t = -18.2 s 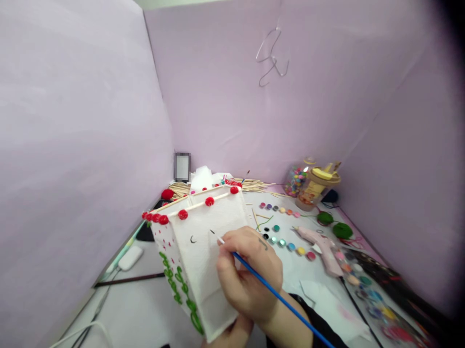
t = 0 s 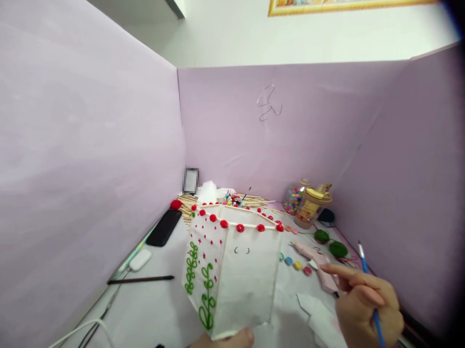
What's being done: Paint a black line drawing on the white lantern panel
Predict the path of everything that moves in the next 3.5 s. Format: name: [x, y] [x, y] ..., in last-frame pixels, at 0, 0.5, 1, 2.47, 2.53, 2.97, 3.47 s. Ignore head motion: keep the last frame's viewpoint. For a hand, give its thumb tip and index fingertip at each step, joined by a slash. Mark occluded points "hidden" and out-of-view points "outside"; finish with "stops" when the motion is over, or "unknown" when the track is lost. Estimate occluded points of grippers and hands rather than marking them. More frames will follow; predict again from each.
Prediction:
white paper lantern with red and green decorations: [232, 269] [232, 269] [233, 270] [213, 260] [213, 260] [203, 253] [208, 253]
thin blue paintbrush: [371, 298] [340, 299] [336, 281] [314, 255] [312, 253] [292, 252] [287, 250]
left hand: [246, 330]/[239, 307] [250, 331]/[245, 298] [252, 336]/[246, 307] unknown
right hand: [358, 283]/[341, 286] [327, 281]/[310, 278] [321, 268]/[316, 268] [291, 244]/[287, 245] [292, 246]/[288, 247] [280, 248]/[277, 251] [275, 247]/[272, 249]

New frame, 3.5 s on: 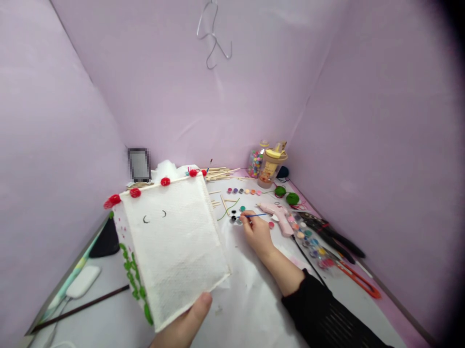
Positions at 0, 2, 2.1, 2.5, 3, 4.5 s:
white paper lantern with red and green decorations: [171, 247] hidden [181, 257] [177, 253] stops

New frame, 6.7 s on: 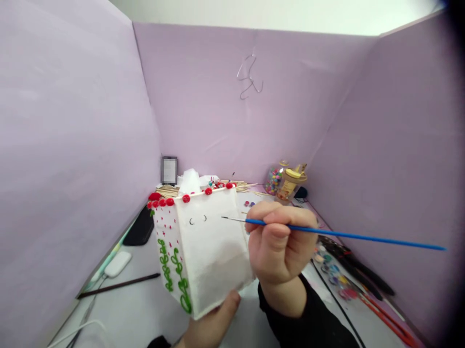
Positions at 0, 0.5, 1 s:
thin blue paintbrush: [327, 233] [284, 235] [274, 228]
right hand: [279, 225]/[265, 224] [246, 223]/[243, 214] [230, 218]/[223, 215]

